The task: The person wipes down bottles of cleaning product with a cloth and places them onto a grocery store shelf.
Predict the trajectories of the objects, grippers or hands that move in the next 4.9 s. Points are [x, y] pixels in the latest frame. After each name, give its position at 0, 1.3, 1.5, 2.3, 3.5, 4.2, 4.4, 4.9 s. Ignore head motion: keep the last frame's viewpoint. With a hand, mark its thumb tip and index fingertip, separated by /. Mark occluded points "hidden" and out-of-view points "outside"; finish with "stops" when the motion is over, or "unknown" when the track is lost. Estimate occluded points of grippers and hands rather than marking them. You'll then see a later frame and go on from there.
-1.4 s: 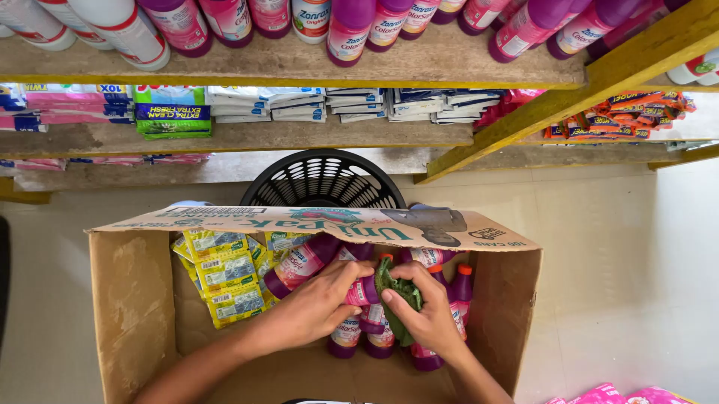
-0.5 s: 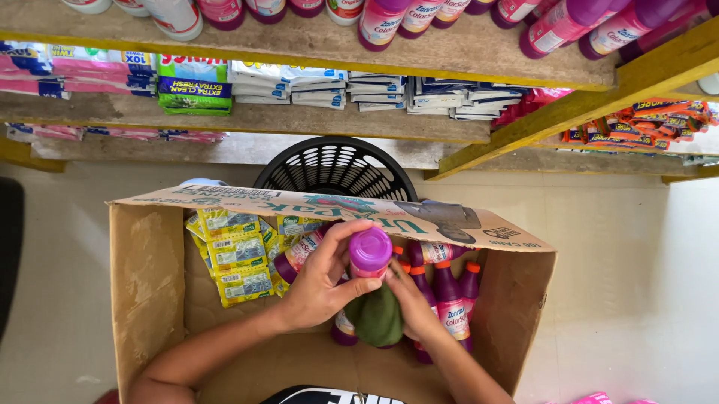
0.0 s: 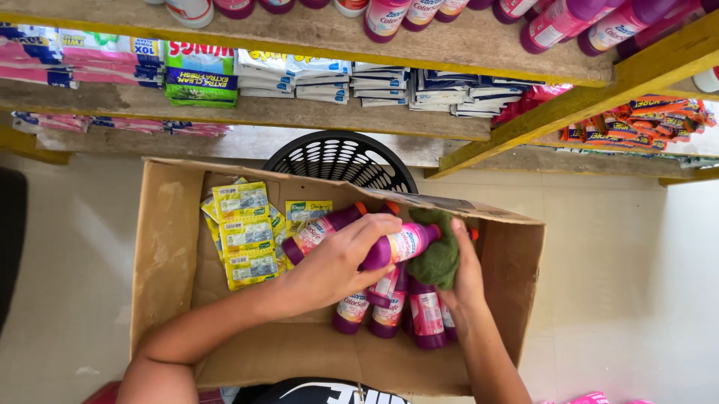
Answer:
purple bleach bottle with orange cap: [399, 244] [336, 261] [340, 264] [335, 265] [356, 254] [339, 258] [336, 241] [342, 249]
green cloth: [435, 254] [361, 261] [374, 277] [351, 258] [381, 266] [357, 255] [324, 279] [344, 266]
left hand: [390, 266]/[401, 226] [326, 280]/[343, 241] [323, 280]/[344, 244] [334, 241]/[347, 237] [349, 257]/[355, 226] [333, 242]/[348, 235] [315, 231]/[334, 228] [330, 232]/[344, 234]
right hand: [458, 224]/[443, 212] [360, 259]/[361, 242] [375, 249]/[364, 245] [346, 264]/[351, 248] [395, 235]/[383, 224] [354, 257]/[359, 244] [317, 293]/[319, 278] [340, 274]/[348, 261]

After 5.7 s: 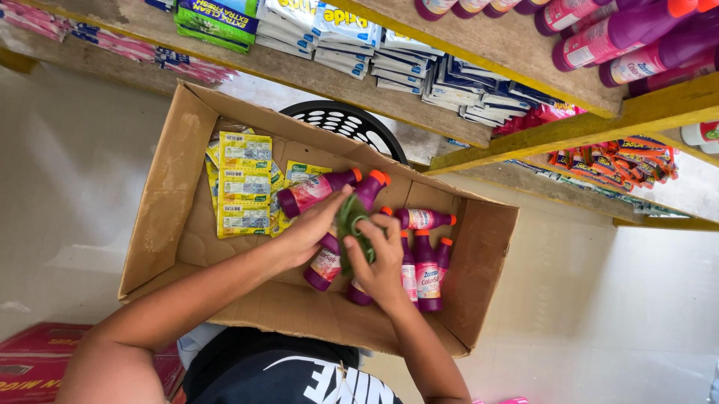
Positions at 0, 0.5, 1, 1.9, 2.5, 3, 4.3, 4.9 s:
purple bleach bottle with orange cap: [357, 204] [356, 203] [350, 201] [363, 217] [372, 208] stops
green cloth: [354, 230] [343, 239] [342, 236] [386, 227] [365, 253] [356, 263] [375, 240] [379, 241]
left hand: [347, 190]/[355, 196] [347, 185]/[347, 199] [344, 184]/[347, 195] [377, 221]/[377, 201] [379, 227]/[380, 184] [367, 219]/[372, 194] [371, 227]/[377, 188] [373, 227]/[380, 186]
right hand: [347, 237]/[356, 222] [335, 251]/[343, 235] [333, 249]/[340, 231] [383, 228]/[397, 206] [396, 217]/[377, 212] [376, 224]/[362, 219] [394, 207]/[376, 208] [400, 205]/[380, 203]

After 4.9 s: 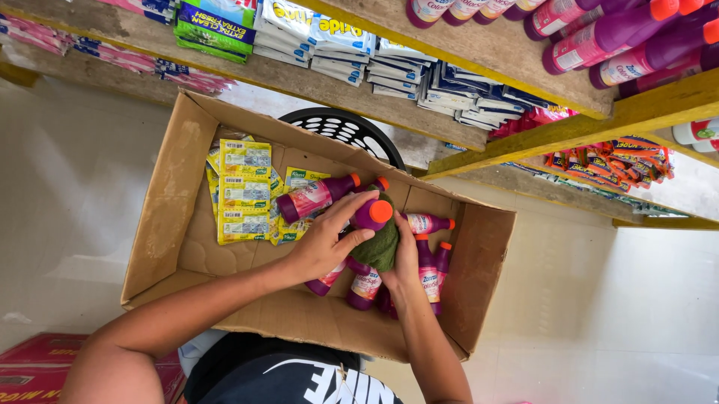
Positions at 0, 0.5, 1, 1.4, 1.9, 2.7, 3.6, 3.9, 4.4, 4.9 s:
purple bleach bottle with orange cap: [370, 215] [363, 212] [366, 231] [362, 236] [364, 232] [363, 225] [353, 210] [352, 202] [356, 210] [365, 205]
green cloth: [379, 246] [368, 242] [407, 226] [394, 223] [393, 227] [372, 253] [351, 258] [342, 265] [351, 258] [365, 251]
left hand: [372, 230]/[378, 191] [367, 229]/[366, 193] [374, 242]/[376, 210] [370, 242]/[373, 213] [370, 245]/[372, 213] [370, 225]/[365, 206] [360, 208]/[360, 189] [354, 200]/[355, 179] [356, 210]/[360, 189] [376, 226]/[369, 176]
right hand: [399, 210]/[380, 208] [383, 227]/[381, 207] [414, 223]/[421, 211] [393, 216]/[397, 208] [392, 214]/[393, 204] [390, 220]/[376, 206] [368, 231]/[357, 212] [357, 233]/[343, 217] [366, 233]/[358, 209] [383, 224]/[368, 217]

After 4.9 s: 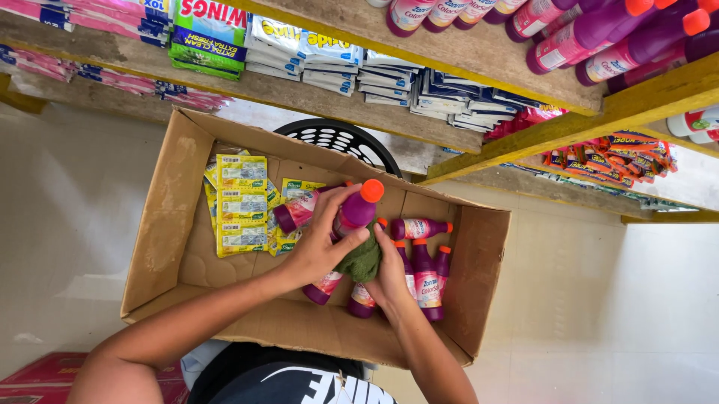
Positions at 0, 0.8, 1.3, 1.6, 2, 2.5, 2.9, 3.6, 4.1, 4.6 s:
purple bleach bottle with orange cap: [356, 211] [360, 216] [360, 216] [358, 206] [352, 211] [354, 210] [351, 201] [361, 221] [351, 210] [360, 227]
green cloth: [362, 257] [367, 250] [365, 250] [362, 257] [372, 245] [364, 253] [364, 258] [372, 250] [351, 260] [371, 250]
left hand: [368, 231]/[360, 182] [361, 231]/[360, 192] [362, 229]/[367, 187] [356, 220]/[355, 176] [367, 233]/[355, 186] [365, 231]/[361, 187] [348, 211]/[344, 173] [360, 237]/[364, 195] [351, 214]/[350, 173] [363, 243]/[366, 206]
right hand: [379, 229]/[363, 223] [385, 226]/[377, 203] [383, 230]/[377, 204] [380, 227]/[368, 217] [395, 225]/[383, 215] [388, 228]/[369, 224] [383, 230]/[375, 213] [385, 230]/[389, 207] [363, 239]/[360, 218] [392, 232]/[392, 209]

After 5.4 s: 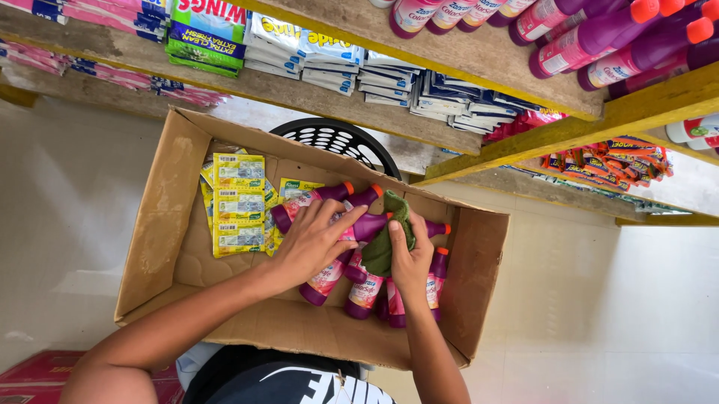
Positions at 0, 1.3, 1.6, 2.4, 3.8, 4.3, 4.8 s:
purple bleach bottle with orange cap: [355, 230] [358, 251] [358, 256] [358, 250] [354, 251] [348, 207] [346, 176]
green cloth: [388, 236] [397, 261] [400, 263] [397, 256] [393, 235] [374, 233] [369, 220]
left hand: [355, 242]/[364, 208] [357, 273]/[369, 238] [357, 279]/[370, 243] [357, 271]/[365, 236] [362, 246]/[360, 235] [354, 218]/[344, 180] [360, 193]/[344, 148]
right hand: [392, 222]/[395, 205] [398, 242]/[390, 235] [397, 244]/[392, 237] [400, 232]/[394, 221] [387, 227]/[393, 217] [366, 228]/[377, 234] [337, 231]/[376, 177]

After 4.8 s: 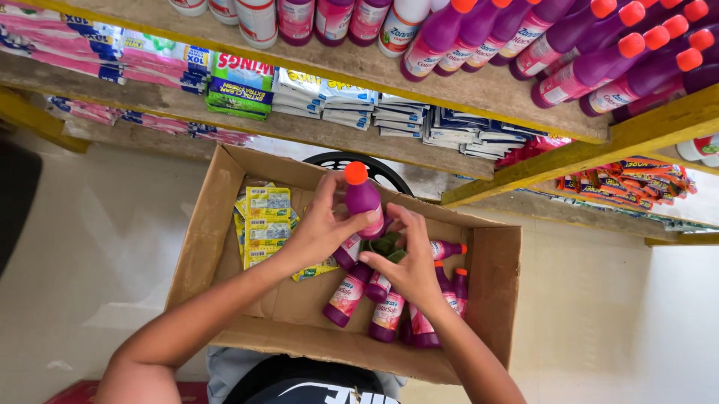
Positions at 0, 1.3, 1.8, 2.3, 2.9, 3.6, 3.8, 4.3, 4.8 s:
purple bleach bottle with orange cap: [363, 204] [406, 31] [412, 36] [412, 30] [400, 64] stops
green cloth: [386, 247] [386, 247] [386, 247] [386, 247] [385, 251] [408, 244] [415, 243] [416, 237] [382, 235]
purple bleach bottle with orange cap: [381, 282] [381, 282] [381, 282] [381, 282] [381, 282] [390, 272] [389, 269] [385, 268] [365, 265]
left hand: [378, 218]/[361, 179] [431, 28]/outside [436, 33]/outside [438, 36]/outside [426, 183]/[432, 174] [394, 289]/[384, 266] [389, 300]/[393, 261] [388, 262]/[386, 264] [360, 259]/[363, 267]
right hand: [358, 254]/[391, 203] [387, 79]/[416, 51] [390, 79]/[414, 65] [391, 85]/[420, 76] [386, 230]/[396, 235] [417, 240]/[413, 230] [425, 235]/[420, 226] [432, 229]/[427, 222] [397, 243]/[393, 234]

